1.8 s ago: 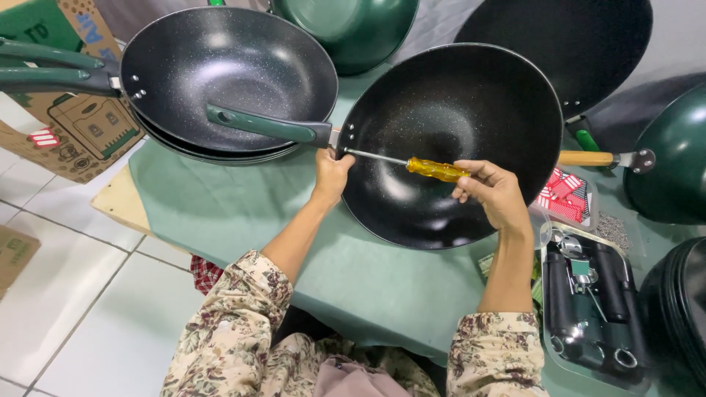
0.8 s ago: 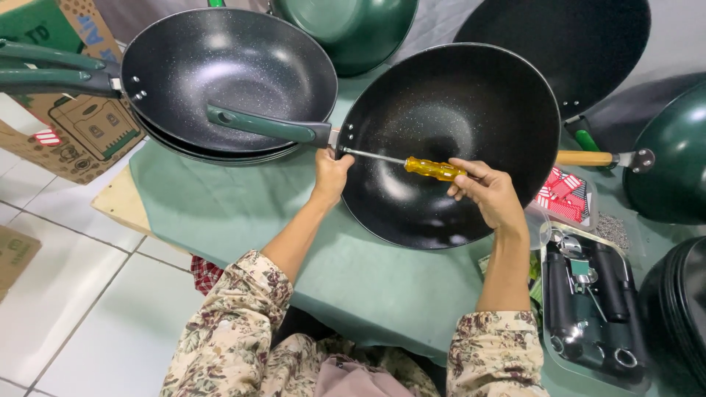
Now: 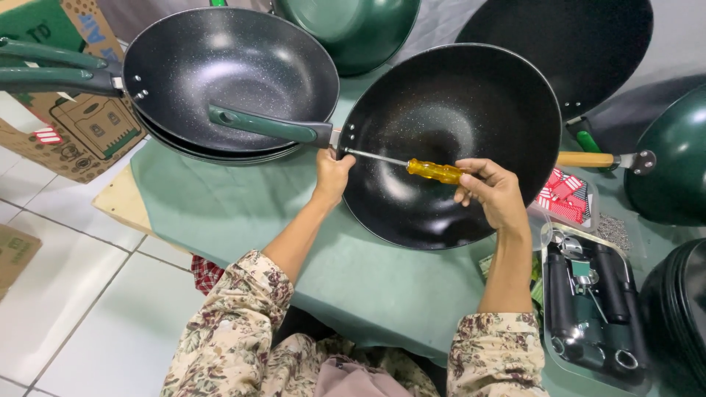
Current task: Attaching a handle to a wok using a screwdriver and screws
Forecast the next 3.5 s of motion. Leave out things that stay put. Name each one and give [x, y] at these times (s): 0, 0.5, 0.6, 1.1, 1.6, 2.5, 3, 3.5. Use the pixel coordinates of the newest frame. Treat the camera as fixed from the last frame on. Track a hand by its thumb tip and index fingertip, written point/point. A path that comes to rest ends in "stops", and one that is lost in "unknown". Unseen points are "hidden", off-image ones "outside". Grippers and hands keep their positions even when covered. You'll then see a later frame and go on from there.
black speckled wok with green handle: [450, 146] [449, 146] [449, 145] [447, 146] [450, 147] [441, 141] stops
yellow-handled screwdriver: [415, 167] [414, 166] [414, 166] [413, 166] [414, 168] [527, 249] [513, 281] [485, 252]
right hand: [461, 179]/[459, 163] [458, 182]/[458, 161] [461, 179]/[461, 159] [458, 181]/[456, 164] [458, 176]/[452, 164] [573, 280]/[578, 267] [535, 313]/[544, 308] [474, 286]/[475, 281]

